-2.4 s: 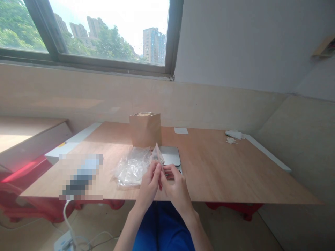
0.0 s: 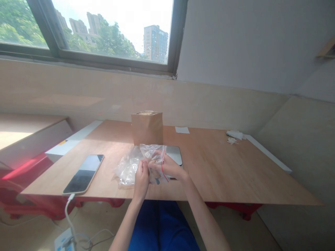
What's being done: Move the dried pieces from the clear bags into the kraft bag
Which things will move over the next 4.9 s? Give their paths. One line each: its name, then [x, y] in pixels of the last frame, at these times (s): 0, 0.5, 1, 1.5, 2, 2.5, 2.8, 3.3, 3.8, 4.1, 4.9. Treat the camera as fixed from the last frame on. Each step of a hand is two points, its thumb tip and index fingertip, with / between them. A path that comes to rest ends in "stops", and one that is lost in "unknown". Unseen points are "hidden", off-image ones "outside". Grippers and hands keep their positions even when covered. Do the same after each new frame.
clear zip bag with red seal: [153, 163] [147, 158] [139, 159] [141, 163] stops
bunch of tan dried slices: [154, 165] [152, 163] [158, 139] [147, 106] [144, 112] [147, 107] [146, 113] hidden hidden hidden hidden
bunch of tan and dark dried pieces: [155, 177] [148, 171] [140, 166] [144, 171] [144, 171] [144, 172] [144, 171] [143, 170] [142, 172] [143, 173] [146, 104]
left hand: [146, 160]/[151, 164] [139, 154]/[146, 156] [131, 156]/[137, 157] [134, 159]/[139, 161] stops
right hand: [148, 164]/[147, 158] [153, 156]/[155, 152] [158, 137]/[159, 135] [148, 107]/[145, 107] [144, 111]/[143, 112] [150, 107]/[146, 108] [150, 113]/[148, 117] [155, 129]/[155, 132] [142, 167]/[145, 168] [140, 171]/[144, 172] [147, 104]/[145, 104]

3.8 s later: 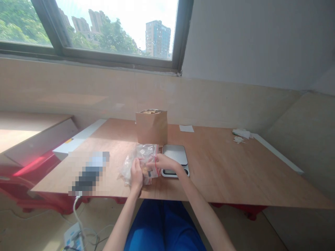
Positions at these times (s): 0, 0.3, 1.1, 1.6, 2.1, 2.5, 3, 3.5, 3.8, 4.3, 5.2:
clear zip bag with red seal: [147, 162] [148, 162] [147, 161] [149, 162] [149, 162] [143, 161] [142, 163] [141, 165] [141, 165] [142, 167] [142, 167]
bunch of tan and dark dried pieces: [147, 171] [148, 172] [151, 102] [150, 111] [150, 111] [150, 111] [150, 111] [150, 111] [150, 111] hidden hidden
left hand: [138, 159]/[143, 161] [139, 159]/[144, 161] [140, 159]/[145, 160] [140, 158]/[146, 161] [139, 159]/[143, 164] [128, 157]/[135, 160] [147, 159]/[147, 151] [145, 165]/[147, 157] [145, 162]/[147, 157] [146, 121]/[151, 119] [156, 111]/[154, 114]
right hand: [147, 166]/[150, 168] [146, 170]/[149, 171] [152, 102]/[150, 102] [148, 111]/[148, 105] [159, 145]/[159, 148] [184, 158]/[178, 157] [186, 172]/[179, 173] [185, 172]/[178, 174] [205, 157]/[200, 152] [206, 159]/[203, 156] [207, 160]/[203, 156]

